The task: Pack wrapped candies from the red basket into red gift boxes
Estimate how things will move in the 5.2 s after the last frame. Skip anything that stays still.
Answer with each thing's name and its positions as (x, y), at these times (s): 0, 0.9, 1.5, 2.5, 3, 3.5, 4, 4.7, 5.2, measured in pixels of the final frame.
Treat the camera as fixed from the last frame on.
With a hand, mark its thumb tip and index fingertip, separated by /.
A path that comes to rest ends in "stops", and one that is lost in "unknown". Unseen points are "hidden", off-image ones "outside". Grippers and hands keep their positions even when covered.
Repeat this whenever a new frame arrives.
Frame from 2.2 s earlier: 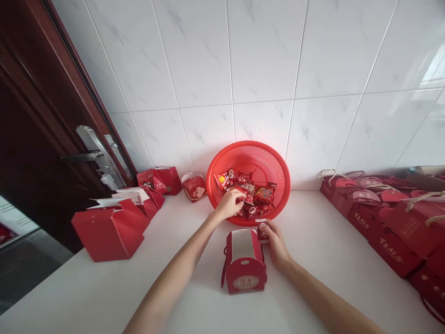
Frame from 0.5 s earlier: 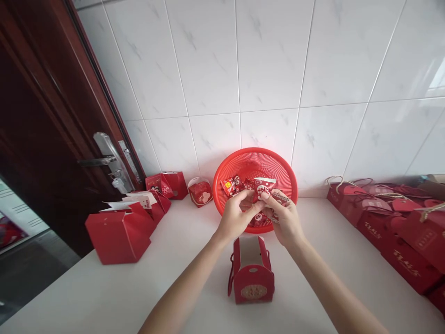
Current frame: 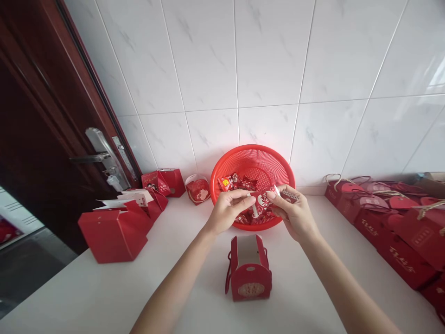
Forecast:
dark red candy packet with white lettering: (289, 196) (288, 198) (290, 203) (283, 207) (284, 201) (282, 194) (279, 188) (304, 188) (284, 183)
red and white candy packet: (262, 202) (263, 201) (262, 204) (261, 218) (264, 220) (261, 203) (256, 208) stops
small pink wrapped candy: hidden hidden hidden hidden hidden hidden hidden (237, 178) (251, 176)
left hand: (257, 197)/(259, 203) (262, 210)/(261, 204) (258, 213)/(261, 201) (263, 213)/(261, 221) (264, 212)/(263, 221) (246, 195)/(248, 199) (232, 192)/(237, 192) (236, 179)/(239, 181) (256, 175)/(255, 175)
right hand: (268, 192)/(279, 200) (266, 201)/(275, 204) (273, 211)/(276, 206) (269, 219)/(270, 213) (266, 203)/(275, 211) (265, 189)/(273, 199) (267, 179)/(274, 186) (300, 180)/(301, 179) (277, 174)/(280, 179)

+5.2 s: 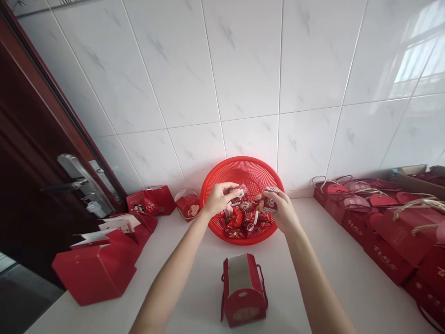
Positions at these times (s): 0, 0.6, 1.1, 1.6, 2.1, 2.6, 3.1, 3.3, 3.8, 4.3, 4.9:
dark red candy packet with white lettering: (271, 199) (260, 203) (260, 202) (261, 206) (261, 202) (273, 202) (287, 200) (286, 198) (270, 197) (258, 198) (260, 202)
small pink wrapped candy: (240, 192) (242, 202) (242, 202) (244, 201) (243, 203) (225, 208) hidden hidden hidden hidden hidden
red candy packet with dotted pattern: hidden hidden hidden hidden hidden (236, 197) (239, 196) (239, 196) (249, 197) (242, 198) (248, 209)
left hand: (243, 191)/(243, 190) (242, 202)/(240, 195) (245, 206)/(246, 202) (244, 208)/(248, 202) (245, 206)/(245, 212) (225, 198)/(227, 196) (233, 196)/(239, 195) (233, 200)/(239, 197) (243, 195)/(246, 192) (237, 199)/(237, 188) (243, 206)/(245, 201)
right hand: (263, 191)/(267, 194) (245, 201)/(250, 204) (246, 197)/(251, 202) (249, 198)/(252, 202) (247, 199)/(249, 204) (266, 186)/(270, 191) (286, 189)/(286, 189) (284, 193)/(286, 192) (261, 191)/(266, 196) (247, 201)/(253, 194) (246, 210)/(251, 198)

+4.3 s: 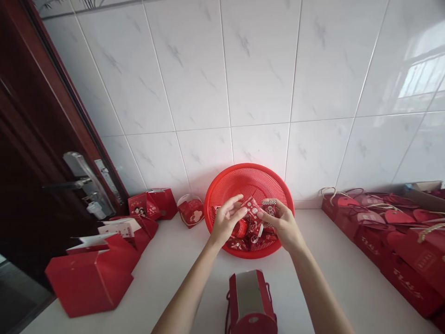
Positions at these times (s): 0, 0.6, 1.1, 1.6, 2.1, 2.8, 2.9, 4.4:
dark red candy packet with white lettering: (270, 209) (271, 213) (273, 215) (273, 218) (274, 216) (285, 214) (285, 214) (268, 211)
red candy packet with dotted pattern: (251, 208) (257, 220) (255, 216) (257, 217) (255, 216) (236, 228) stops
small red and gold candy: hidden hidden hidden hidden hidden hidden (237, 198) (255, 210)
left hand: (246, 209)/(245, 197) (254, 217)/(254, 211) (254, 215)/(253, 214) (255, 218)/(254, 216) (255, 216)/(253, 215) (235, 204)/(238, 197) (239, 203)/(242, 197) (255, 212)/(255, 209)
right hand: (258, 212)/(263, 204) (257, 222)/(260, 208) (256, 223)/(260, 213) (255, 223)/(262, 222) (259, 215)/(262, 218) (279, 198)/(278, 204) (279, 199)/(278, 203) (256, 215)/(258, 206)

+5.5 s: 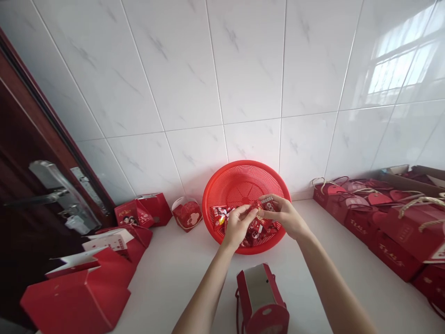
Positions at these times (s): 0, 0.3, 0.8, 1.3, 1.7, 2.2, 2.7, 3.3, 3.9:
dark red candy packet with white lettering: (268, 204) (274, 205) (266, 206) (272, 205) (279, 202) (277, 201) (271, 205) (272, 202) (281, 199)
small red and gold candy: (255, 208) (258, 212) (259, 214) (265, 210) (270, 203) (269, 204) (263, 209) (264, 208) hidden
left hand: (259, 208)/(260, 213) (257, 207)/(258, 207) (258, 209)/(259, 207) (237, 205)/(238, 202) (236, 216)/(241, 213) (243, 203)/(241, 207) (242, 198)/(243, 200) (241, 196)/(244, 197) (247, 192)/(249, 193)
right hand: (257, 212)/(260, 201) (267, 197)/(264, 199) (260, 200)/(255, 200) (260, 208)/(265, 206) (267, 202)/(272, 201) (265, 204)/(270, 202) (261, 205)/(267, 205) (263, 199)/(264, 199) (272, 196)/(273, 195)

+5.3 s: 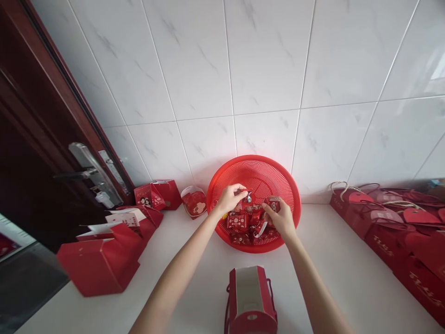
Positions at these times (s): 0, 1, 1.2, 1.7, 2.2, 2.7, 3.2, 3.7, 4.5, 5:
dark red candy packet with white lettering: (274, 205) (276, 204) (272, 205) (268, 208) (274, 207) (285, 205) (287, 205) (285, 205) stops
red candy packet with dotted pattern: (237, 222) (235, 213) (240, 204) (250, 203) (266, 203) (276, 202) (278, 202) (277, 203) stops
shiny bright red candy packet: hidden (249, 218) (249, 218) (249, 218) (249, 218) (249, 218) (240, 197) (242, 201) stops
left hand: (247, 192)/(247, 193) (238, 221)/(242, 217) (242, 207)/(244, 204) (251, 204)/(245, 194) (247, 221)/(249, 211) (247, 233)/(250, 224) (238, 205)/(242, 204) (234, 206)/(237, 204) (243, 230)/(247, 216) (243, 208)/(246, 203)
right hand: (261, 201)/(268, 202) (269, 197)/(273, 200) (267, 200)/(268, 202) (262, 204)/(261, 203) (268, 196)/(267, 198) (280, 193)/(281, 194) (282, 193)/(284, 194) (281, 193)/(281, 195) (279, 193)/(279, 196) (279, 193)/(277, 195)

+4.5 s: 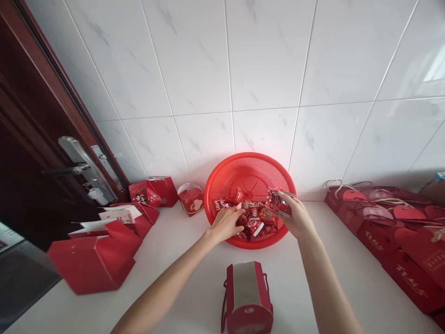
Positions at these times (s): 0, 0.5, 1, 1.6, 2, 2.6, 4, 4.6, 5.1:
dark red candy packet with white lettering: (280, 201) (280, 201) (279, 202) (283, 202) (280, 202) (281, 202) (278, 214) (272, 245) (250, 271)
red candy packet with dotted pattern: (273, 199) (271, 198) (271, 199) (275, 199) (273, 200) (274, 199) (270, 211) hidden hidden
left hand: (240, 227)/(244, 213) (240, 205)/(243, 200) (227, 196)/(229, 192) (236, 211)/(244, 211) (247, 213)/(250, 208) (249, 213)/(257, 208) (247, 234)/(248, 225) (241, 278)/(234, 298) (233, 306)/(254, 267)
right hand: (276, 190)/(276, 193) (276, 190)/(274, 192) (276, 191)/(274, 192) (278, 190)/(277, 192) (277, 190)/(277, 192) (278, 191)/(278, 193) (271, 206)/(268, 205) (258, 230)/(254, 238) (234, 263)/(241, 271)

